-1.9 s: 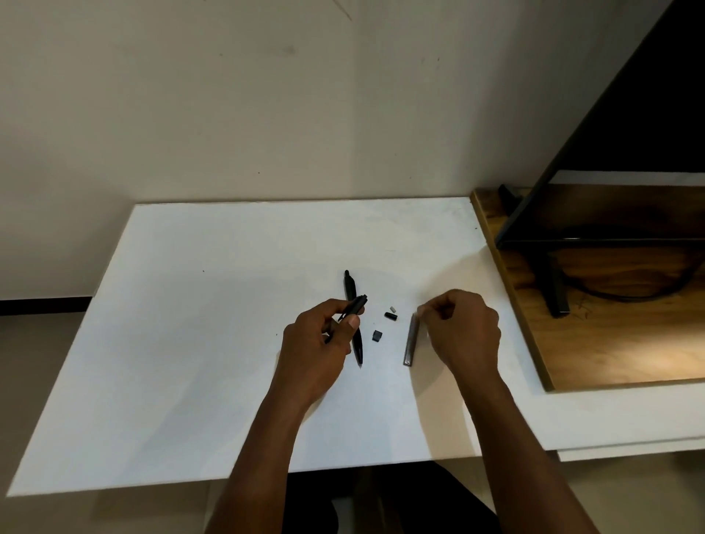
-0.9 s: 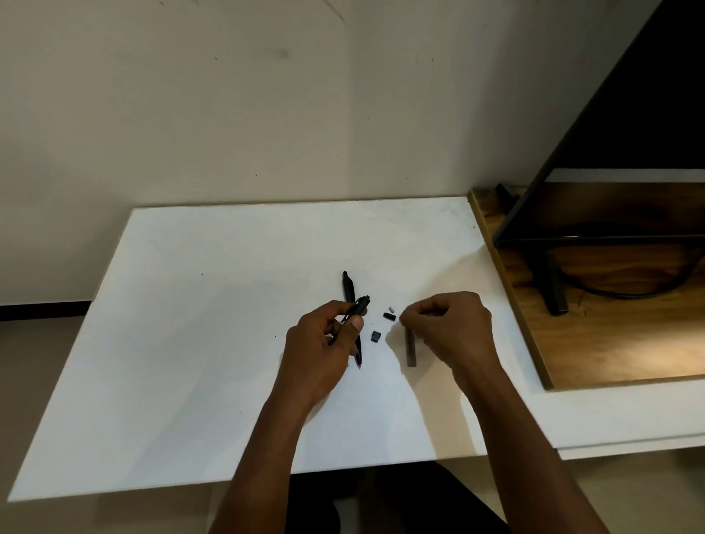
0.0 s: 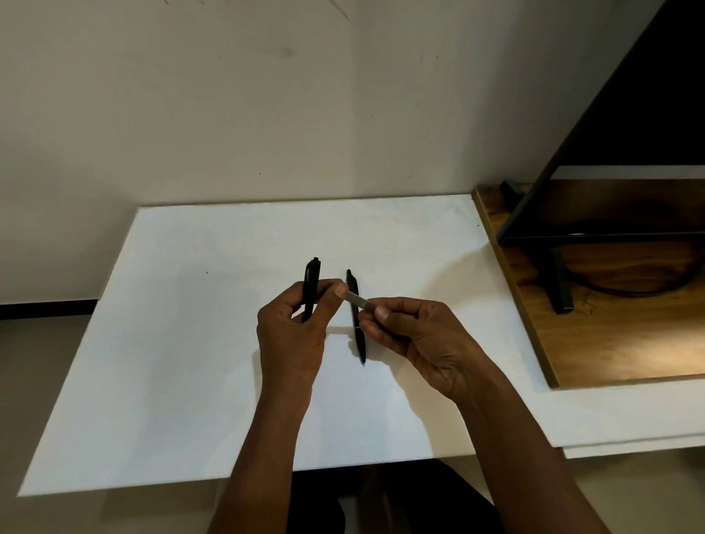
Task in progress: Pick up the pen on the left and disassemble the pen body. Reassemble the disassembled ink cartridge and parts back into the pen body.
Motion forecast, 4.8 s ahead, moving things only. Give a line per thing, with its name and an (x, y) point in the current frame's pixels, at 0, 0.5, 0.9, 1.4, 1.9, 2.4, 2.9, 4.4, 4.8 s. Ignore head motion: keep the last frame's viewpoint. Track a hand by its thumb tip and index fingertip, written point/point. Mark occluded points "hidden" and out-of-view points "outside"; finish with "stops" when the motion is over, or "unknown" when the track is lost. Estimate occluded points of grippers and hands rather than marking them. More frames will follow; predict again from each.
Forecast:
black mechanical pencil: (308, 299) (305, 301) (308, 304) (332, 307) (362, 319) (347, 317) (358, 323) stops
translucent gray lead case: (357, 301) (359, 292) (359, 292) (375, 295) (406, 320) (408, 342) stops
thin pencil lead: hidden hidden (390, 289) (382, 316) (391, 308) (399, 300) (407, 292) (392, 300) hidden
left hand: (339, 283)/(340, 286) (332, 285)/(334, 289) (332, 292)/(336, 294) (355, 303)/(354, 311) (385, 316)/(382, 328) (371, 311)/(369, 316) (375, 312)/(382, 324) (381, 314)/(384, 319) (376, 311)/(382, 314)
right hand: (375, 316)/(366, 310) (386, 299)/(380, 295) (403, 281)/(397, 285) (398, 295)/(395, 296) (421, 302)/(413, 306) (415, 324)/(419, 329) (426, 268)/(432, 267) (387, 289)/(398, 290) (414, 291)/(411, 291)

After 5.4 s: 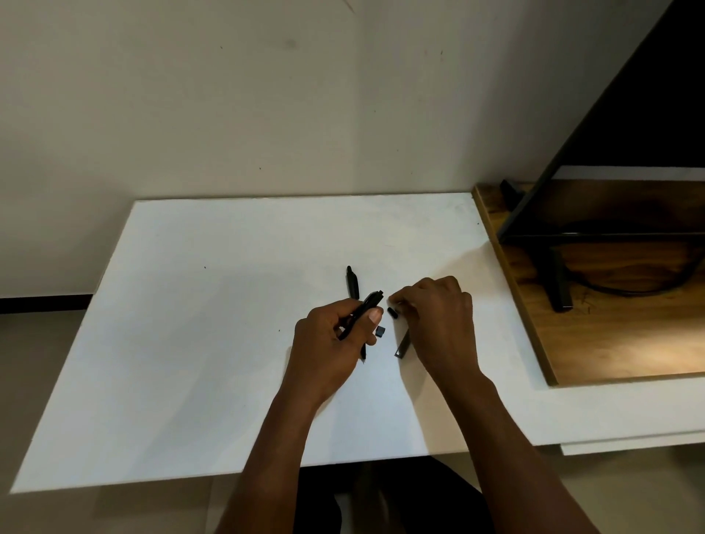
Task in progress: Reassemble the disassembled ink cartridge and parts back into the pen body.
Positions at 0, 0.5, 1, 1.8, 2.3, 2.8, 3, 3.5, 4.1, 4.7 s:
black mechanical pencil: (355, 316) (353, 318) (352, 319) (347, 313) (342, 305) (343, 303) (346, 306) (352, 312) (354, 314) (347, 300)
black cylindrical pencil cap: (393, 313) (393, 313) (393, 313) (393, 313) hidden hidden hidden (378, 290) (374, 296) hidden
tiny white eraser: (389, 298) (384, 292) (383, 295) (376, 288) (367, 282) (357, 276) (363, 280) hidden hidden hidden
left hand: (374, 306)/(380, 310) (373, 308)/(377, 315) (370, 309)/(377, 312) (366, 303)/(371, 304) (348, 301)/(359, 274) (352, 301)/(353, 277) (354, 304)/(355, 299) (366, 310)/(364, 309) (368, 311)/(366, 313) (353, 297)/(353, 257)
right hand: (409, 304)/(394, 302) (394, 288)/(389, 284) (394, 295)/(384, 294) (395, 287)/(392, 268) (371, 321)/(368, 317) (380, 312)/(376, 314) (394, 289)/(389, 280) (389, 282)/(382, 277) (381, 293)/(375, 285) (390, 304)/(389, 302)

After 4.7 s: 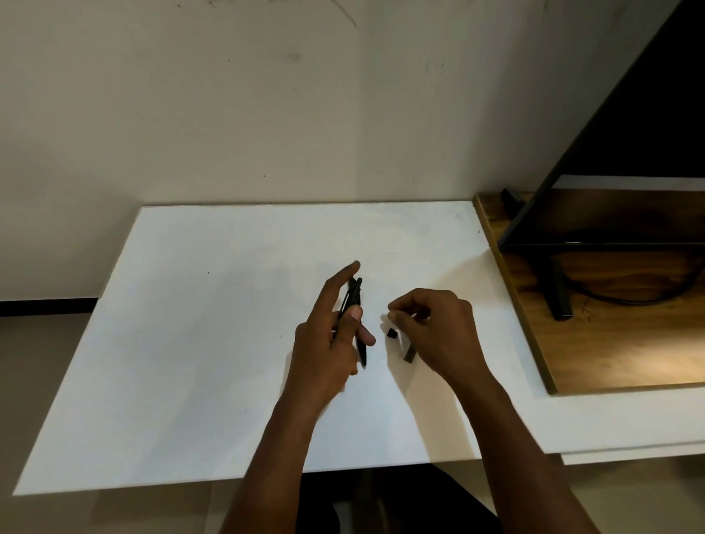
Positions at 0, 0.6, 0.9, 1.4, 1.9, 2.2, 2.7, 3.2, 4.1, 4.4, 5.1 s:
black mechanical pencil: (350, 307) (361, 328) (428, 302) (451, 327) (450, 326) (452, 325) (449, 316) (418, 305) (339, 287) (323, 317) (340, 320)
left hand: (356, 304)/(357, 265) (382, 309)/(365, 269) (363, 306)/(382, 317) (398, 350)/(409, 338) (396, 344)/(409, 334) (396, 346)/(408, 336) (392, 340)/(409, 332) (386, 317)/(401, 336) (349, 323)/(341, 326) (325, 298)/(329, 299) (340, 299)/(330, 299)
right hand: (393, 311)/(392, 309) (378, 288)/(360, 300) (460, 259)/(437, 263) (495, 271)/(497, 307) (493, 265)/(498, 302) (493, 266)/(498, 303) (503, 271)/(486, 297) (441, 260)/(411, 257) (343, 298)/(343, 301) (332, 313)/(323, 318) (408, 300)/(402, 300)

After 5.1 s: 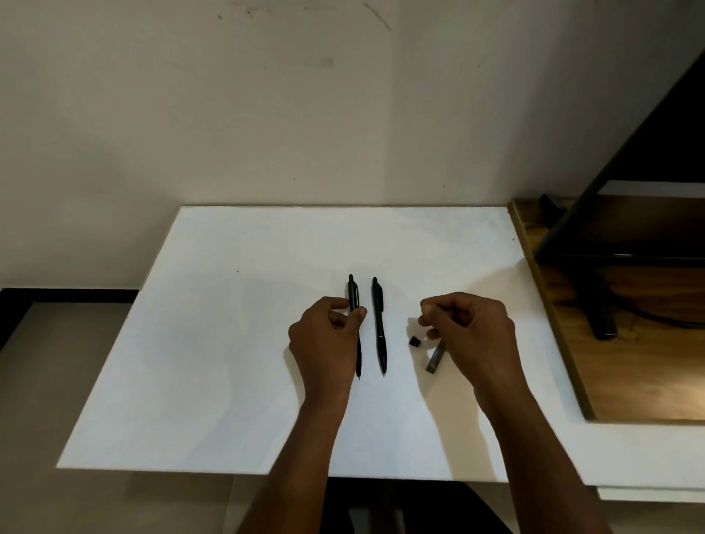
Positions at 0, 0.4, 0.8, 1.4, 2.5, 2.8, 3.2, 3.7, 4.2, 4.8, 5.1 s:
black mechanical pencil: (356, 325) (363, 321) (364, 321) (365, 324) (373, 297) stops
translucent gray lead case: (436, 357) (436, 357) (436, 357) hidden (448, 331) (449, 325) (449, 317) (430, 306) (418, 333) (414, 329) (404, 324)
square black lead case cap: (414, 341) (414, 341) (414, 341) hidden hidden hidden hidden (437, 295) (413, 307) (411, 304) (401, 301)
left hand: (360, 302)/(350, 303) (365, 302)/(357, 303) (364, 298)/(357, 302) (367, 295)/(356, 305) (444, 330)/(433, 329) (449, 322)/(439, 323) (440, 323)/(434, 319) (420, 316)/(414, 314) (350, 294)/(349, 305) (349, 302)/(350, 308) (348, 303)/(350, 308)
right hand: (429, 308)/(424, 307) (439, 304)/(434, 303) (409, 327)/(407, 321) (410, 337)/(405, 333) (463, 304)/(463, 306) (466, 304)/(465, 304) (458, 304)/(458, 301) (436, 305)/(437, 293) (423, 312)/(423, 302) (415, 326)/(417, 318) (401, 321)/(405, 314)

